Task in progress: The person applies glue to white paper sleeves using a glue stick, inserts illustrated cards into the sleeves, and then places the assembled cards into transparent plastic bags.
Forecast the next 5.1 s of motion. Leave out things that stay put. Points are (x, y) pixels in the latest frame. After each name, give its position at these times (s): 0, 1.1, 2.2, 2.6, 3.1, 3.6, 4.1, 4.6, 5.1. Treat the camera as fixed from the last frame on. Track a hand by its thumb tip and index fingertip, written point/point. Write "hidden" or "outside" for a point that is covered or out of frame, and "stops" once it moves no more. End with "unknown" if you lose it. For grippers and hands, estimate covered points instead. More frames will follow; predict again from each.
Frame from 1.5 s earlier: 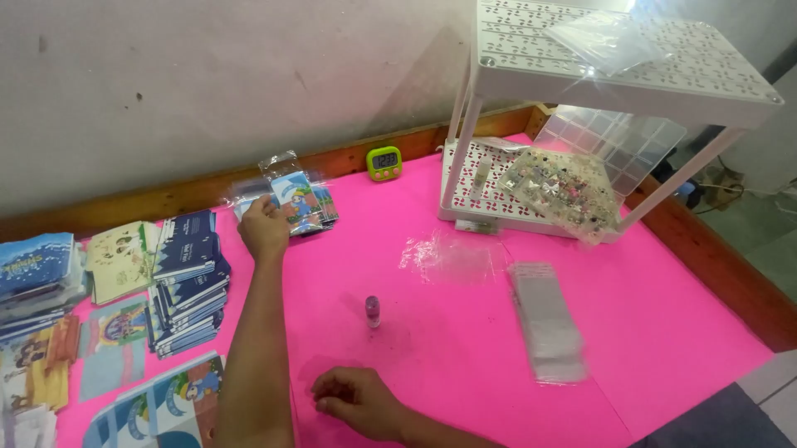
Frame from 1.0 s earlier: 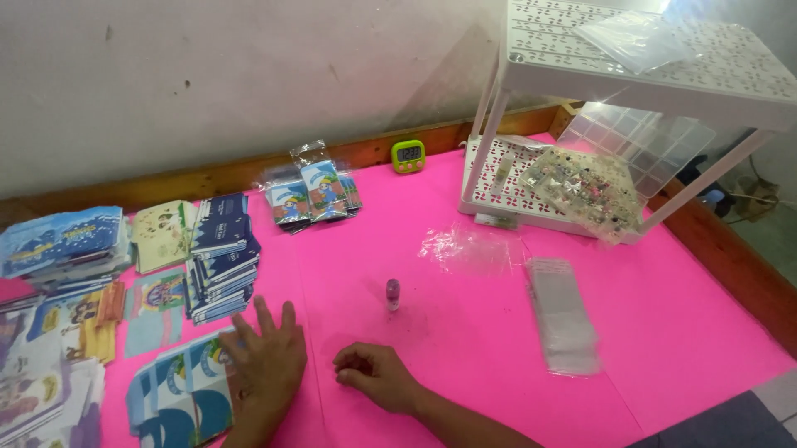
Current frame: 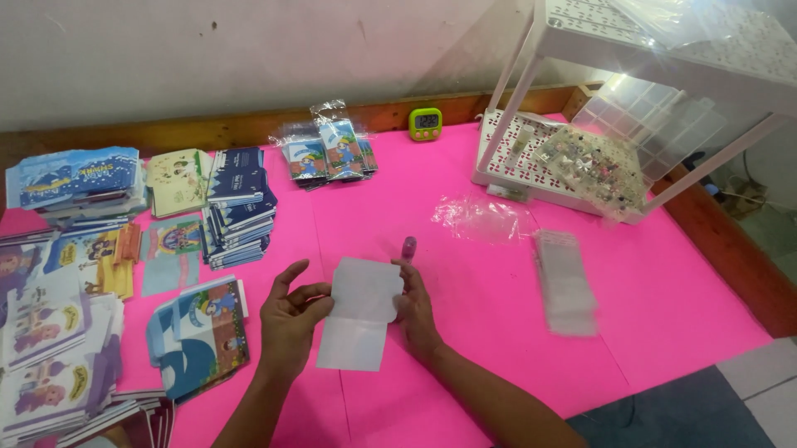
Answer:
illustrated blue paper sleeve with white inside: (359, 314) (357, 327) (367, 343) (368, 344) (367, 344) (364, 344) (361, 345) stops
purple glue stick: (408, 249) (412, 252) (385, 278) (383, 283) (396, 301) (411, 317) (409, 311) (358, 304) (352, 301)
left hand: (329, 302)/(308, 263) (341, 308)/(339, 283) (347, 310)/(356, 295) (349, 310)/(361, 302) (347, 310)/(360, 306) (343, 316)/(355, 295) (344, 332)/(344, 321) (346, 335)/(338, 278) (345, 336)/(340, 281)
right hand: (394, 296)/(392, 265) (404, 265)/(419, 232) (379, 286)/(386, 262) (379, 290)/(380, 266) (394, 312)/(388, 290) (413, 331)/(402, 313) (408, 323)/(401, 306) (355, 313)/(353, 292) (348, 309)/(338, 281)

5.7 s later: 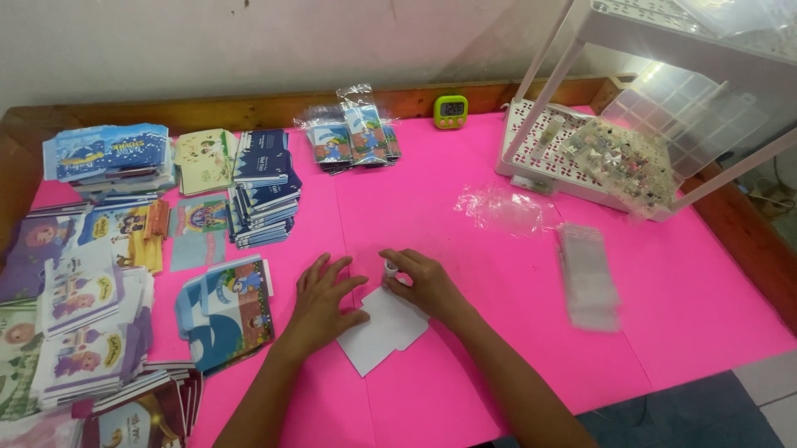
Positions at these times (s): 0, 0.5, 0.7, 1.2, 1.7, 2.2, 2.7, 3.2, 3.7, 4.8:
illustrated blue paper sleeve with white inside: (380, 329) (381, 323) (381, 325) (380, 326) (378, 326) (381, 328) (383, 330) (384, 331) (382, 331) (394, 316)
purple glue stick: (390, 273) (418, 269) (420, 264) (421, 252) stops
left hand: (367, 317)/(366, 282) (366, 317)/(365, 292) (364, 318)/(365, 292) (362, 314)/(368, 297) (359, 314)/(364, 300) (359, 314)/(373, 299) (354, 316)/(381, 292) (359, 313)/(384, 289) (357, 315)/(378, 295) (362, 295)/(369, 270)
right hand: (386, 279)/(380, 252) (421, 279)/(418, 251) (426, 274)/(422, 258) (419, 259)/(418, 241) (429, 271)/(433, 273) (407, 305)/(400, 292) (402, 292)/(389, 285) (403, 289)/(392, 278) (406, 307)/(395, 293) (413, 321)/(396, 291)

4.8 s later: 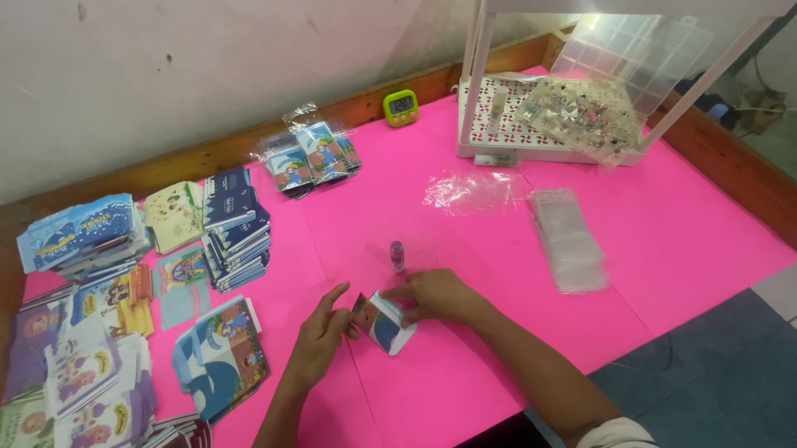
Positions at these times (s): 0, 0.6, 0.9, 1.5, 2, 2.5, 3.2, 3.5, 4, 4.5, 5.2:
illustrated blue paper sleeve with white inside: (384, 322) (390, 324) (390, 324) (387, 324) (382, 321) (366, 282) (373, 303) (374, 303) (374, 303) (369, 298) (334, 290)
transparent plastic bag: hidden hidden hidden hidden hidden hidden (470, 193) (451, 213) (443, 219) (434, 226) (362, 319)
transparent plastic bag: hidden hidden hidden hidden hidden hidden (470, 192) (452, 211) (446, 216) (437, 218) (445, 220)
left hand: (343, 310)/(348, 284) (368, 329)/(373, 303) (378, 341)/(378, 302) (375, 319)/(361, 290) (356, 315)/(335, 275) (347, 311)/(330, 281) (349, 311)/(358, 302) (351, 312)/(360, 302) (351, 313)/(360, 302) (341, 307)/(331, 276) (314, 300)/(287, 277)
right hand: (405, 322)/(384, 296) (405, 300)/(388, 294) (403, 320)/(388, 293) (402, 320)/(386, 294) (397, 318)/(389, 298) (390, 289)/(378, 288) (446, 229)/(454, 203) (444, 230)/(443, 231) (434, 232)/(441, 221) (433, 234)/(434, 234) (368, 324)/(371, 314)

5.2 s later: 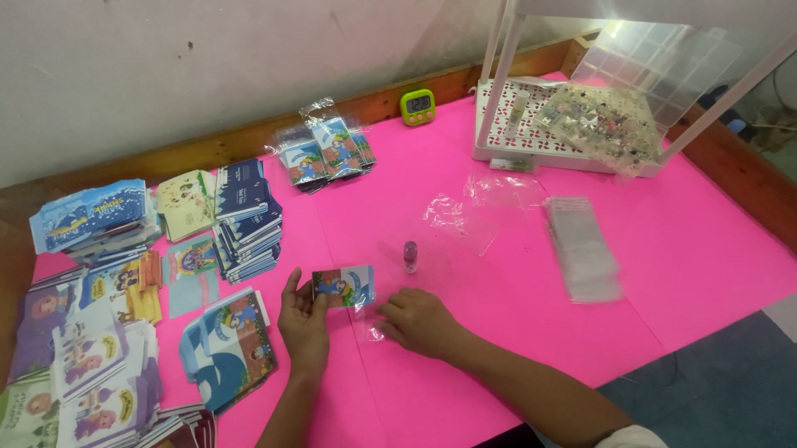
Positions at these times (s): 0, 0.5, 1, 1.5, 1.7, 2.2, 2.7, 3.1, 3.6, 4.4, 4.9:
illustrated blue paper sleeve with white inside: (344, 286) (362, 308) (366, 304) (339, 295) (340, 296) (338, 295) (341, 294) (340, 311) (320, 312) (346, 335) (358, 347)
transparent plastic bag: (374, 317) (424, 371) (424, 371) (424, 371) (424, 371) (418, 365) (412, 368) (403, 352) (397, 339) (411, 354) (402, 351)
left hand: (323, 296)/(298, 271) (341, 304)/(318, 268) (353, 305)/(329, 264) (327, 296)/(312, 269) (336, 296)/(314, 269) (322, 296)/(305, 270) (327, 296)/(304, 267) (324, 300)/(297, 262) (312, 298)/(291, 261) (347, 320)/(336, 274) (366, 328)/(350, 272)
right hand: (376, 323)/(380, 313) (383, 306)/(380, 283) (388, 312)/(381, 276) (414, 366)/(390, 349) (413, 364)/(403, 353) (417, 379)/(390, 351) (402, 359)/(390, 343) (396, 329)/(398, 334) (389, 317)/(380, 300) (386, 326)/(383, 317) (385, 333)/(380, 328)

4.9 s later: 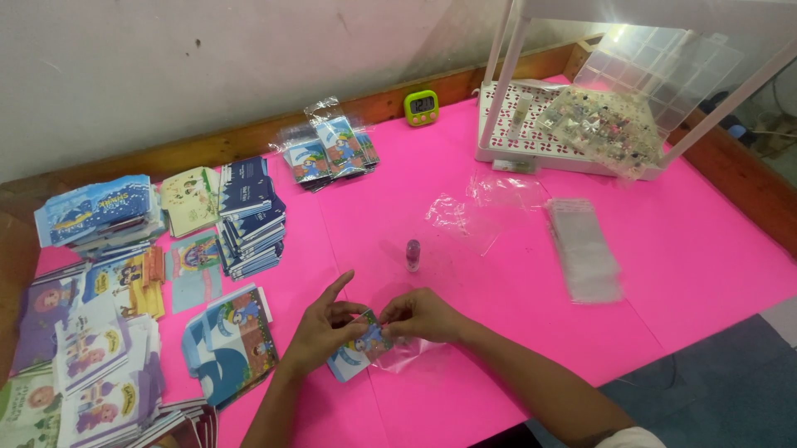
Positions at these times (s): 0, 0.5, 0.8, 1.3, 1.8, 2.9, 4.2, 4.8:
illustrated blue paper sleeve with white inside: (357, 346) (362, 355) (369, 358) (367, 325) (373, 315) (384, 312) (378, 315) (379, 319)
transparent plastic bag: (402, 348) (418, 354) (419, 351) (409, 338) (395, 331) (381, 311) (373, 311) (376, 317)
left hand: (366, 326)/(351, 271) (371, 339)/(371, 288) (383, 342)/(380, 291) (356, 311)/(351, 279) (351, 299)/(349, 275) (355, 302)/(359, 296) (342, 298)/(342, 299) (355, 306)/(359, 292)
right hand: (385, 332)/(380, 327) (387, 334)/(381, 324) (386, 341)/(385, 332) (385, 318)/(384, 304) (387, 322)/(394, 325) (385, 323)/(384, 318) stops

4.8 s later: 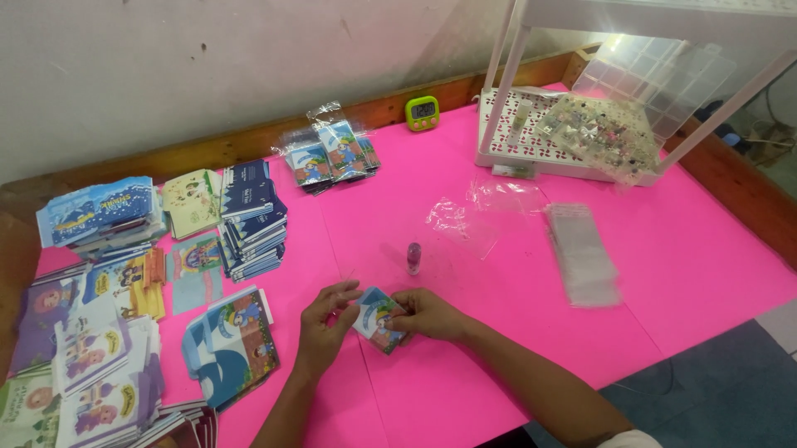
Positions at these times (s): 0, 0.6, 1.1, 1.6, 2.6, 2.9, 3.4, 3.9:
illustrated blue paper sleeve with white inside: (380, 320) (380, 320) (381, 321) (391, 337) (370, 292) (351, 276) (301, 186) (308, 164)
transparent plastic bag: (377, 317) (377, 317) (379, 318) (390, 334) (368, 287) (349, 271) (298, 182) (306, 160)
left hand: (357, 307)/(361, 293) (361, 309)/(363, 294) (359, 306)/(363, 293) (373, 322)/(379, 304) (361, 306)/(337, 266) (346, 292)/(321, 261) (293, 203)/(265, 193) (292, 176)/(258, 169)
right hand: (385, 325)/(382, 323) (385, 322)/(381, 322) (384, 323)/(381, 323) (385, 310)/(384, 323) (387, 305)/(384, 299) (387, 304)/(382, 280) (385, 317)/(381, 317) (383, 320)/(377, 320)

